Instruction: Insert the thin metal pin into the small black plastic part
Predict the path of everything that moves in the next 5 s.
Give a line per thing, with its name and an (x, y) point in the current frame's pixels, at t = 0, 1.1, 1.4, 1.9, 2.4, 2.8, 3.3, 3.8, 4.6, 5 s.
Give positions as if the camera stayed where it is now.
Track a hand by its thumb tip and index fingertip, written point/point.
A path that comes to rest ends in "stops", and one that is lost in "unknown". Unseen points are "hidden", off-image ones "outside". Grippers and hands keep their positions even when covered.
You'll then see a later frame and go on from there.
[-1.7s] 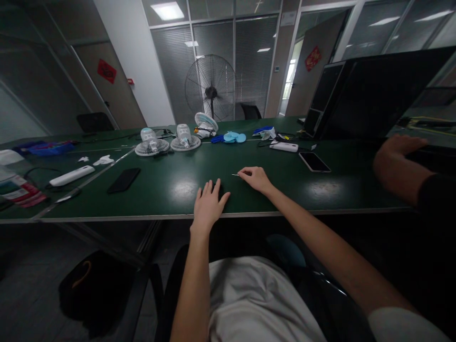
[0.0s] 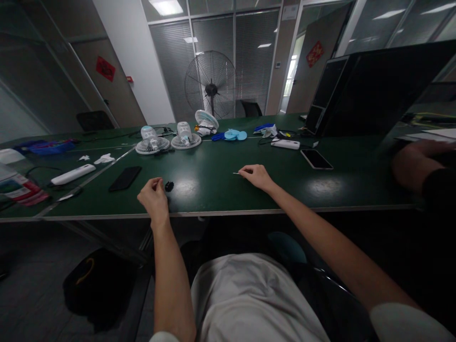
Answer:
small black plastic part: (170, 186) (172, 185) (171, 185) (193, 183) (228, 181) (228, 181) (229, 182) (224, 184) (171, 186) (172, 185)
left hand: (161, 182)/(163, 180) (169, 183)/(167, 182) (169, 183)/(167, 182) (193, 182)/(192, 182) (229, 181)/(227, 180) (229, 181)/(228, 180) (231, 182)/(230, 181) (224, 185)/(224, 183) (174, 188)/(165, 187) (170, 189)/(166, 190)

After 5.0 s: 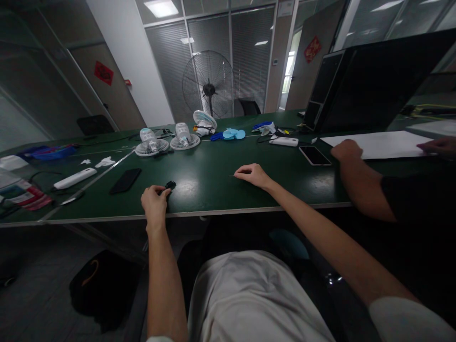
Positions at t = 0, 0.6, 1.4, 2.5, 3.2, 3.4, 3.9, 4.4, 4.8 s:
small black plastic part: (171, 185) (171, 185) (173, 185) (174, 184) (173, 185) (174, 184) (173, 183) (224, 178) (224, 179)
left hand: (169, 190)/(166, 191) (161, 181)/(162, 176) (169, 181)/(169, 180) (170, 184)/(171, 181) (169, 183)/(172, 180) (169, 183)/(170, 180) (171, 183)/(170, 184) (223, 178)/(222, 180) (224, 180)/(226, 178)

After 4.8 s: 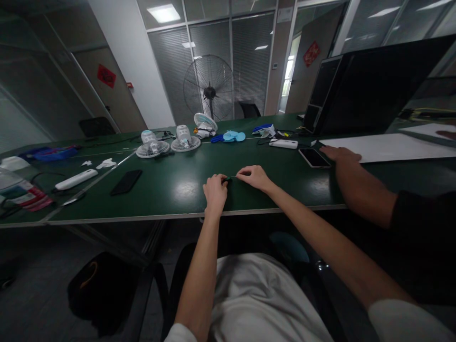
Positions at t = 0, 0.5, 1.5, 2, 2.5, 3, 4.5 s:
small black plastic part: (225, 181) (227, 181) (201, 184) (179, 186) (180, 186) (180, 185) (226, 182)
left hand: (225, 182)/(227, 180) (227, 182)/(228, 180) (198, 186)/(200, 182) (178, 186)/(175, 181) (178, 182)/(176, 176) (179, 183)/(177, 176) (227, 185)/(228, 180)

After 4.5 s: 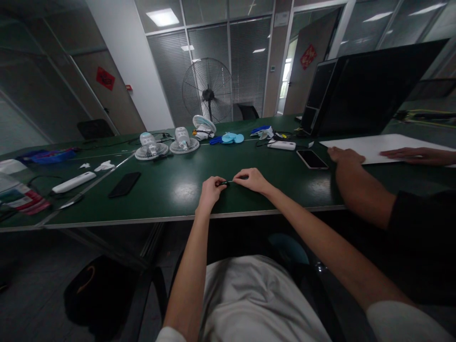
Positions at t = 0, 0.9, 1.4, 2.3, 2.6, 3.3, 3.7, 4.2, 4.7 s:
small black plastic part: (224, 184) (225, 184) (224, 185) (198, 187) (183, 188) stops
tiny teal plastic piece: (227, 182) (226, 182) (221, 187) (213, 197) (213, 197) hidden hidden hidden hidden
left hand: (225, 186)/(226, 182) (226, 187)/(227, 184) (227, 187)/(227, 183) (199, 188)/(200, 186) (181, 188)/(181, 185) (209, 194)/(212, 195) (200, 194)/(201, 196) (179, 184)/(180, 183) (182, 184)/(183, 183)

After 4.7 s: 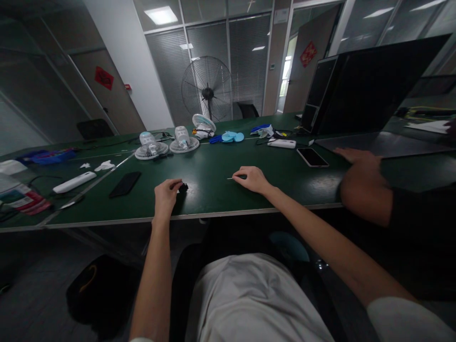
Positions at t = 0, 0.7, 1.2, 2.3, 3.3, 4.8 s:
small black plastic part: (183, 188) (184, 188) (183, 189) (183, 189) (226, 182) (225, 182)
left hand: (182, 183)/(183, 182) (183, 184)/(184, 184) (183, 185)/(184, 185) (181, 186)/(182, 184) (230, 184)/(231, 181) (228, 184)/(227, 182)

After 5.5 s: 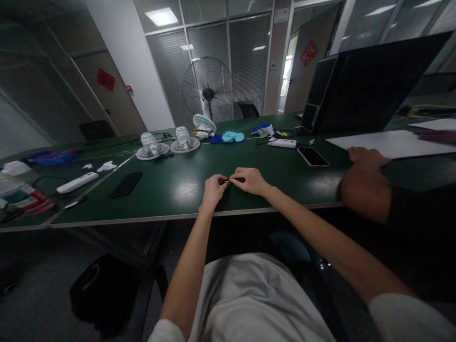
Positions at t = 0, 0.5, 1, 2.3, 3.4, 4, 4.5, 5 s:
thin metal pin: (229, 180) (233, 172) (234, 172) (234, 173) (233, 174) (233, 174) (233, 175) (238, 170)
small black plastic part: (224, 182) (178, 187) (173, 187) (176, 188) (175, 188) (174, 188) (175, 187) (229, 177)
left hand: (229, 183)/(229, 182) (180, 188)/(179, 186) (203, 194)/(210, 187) (176, 184)/(176, 182) (174, 186)/(173, 183) (175, 187)/(173, 184) (173, 187)/(173, 183) (229, 179)/(232, 177)
right hand: (231, 181)/(229, 181) (238, 172)/(236, 174) (238, 173)/(236, 174) (238, 173)/(236, 174) (238, 174)/(237, 175) (238, 174)/(237, 175) (238, 175)/(237, 176) (242, 170)/(242, 171)

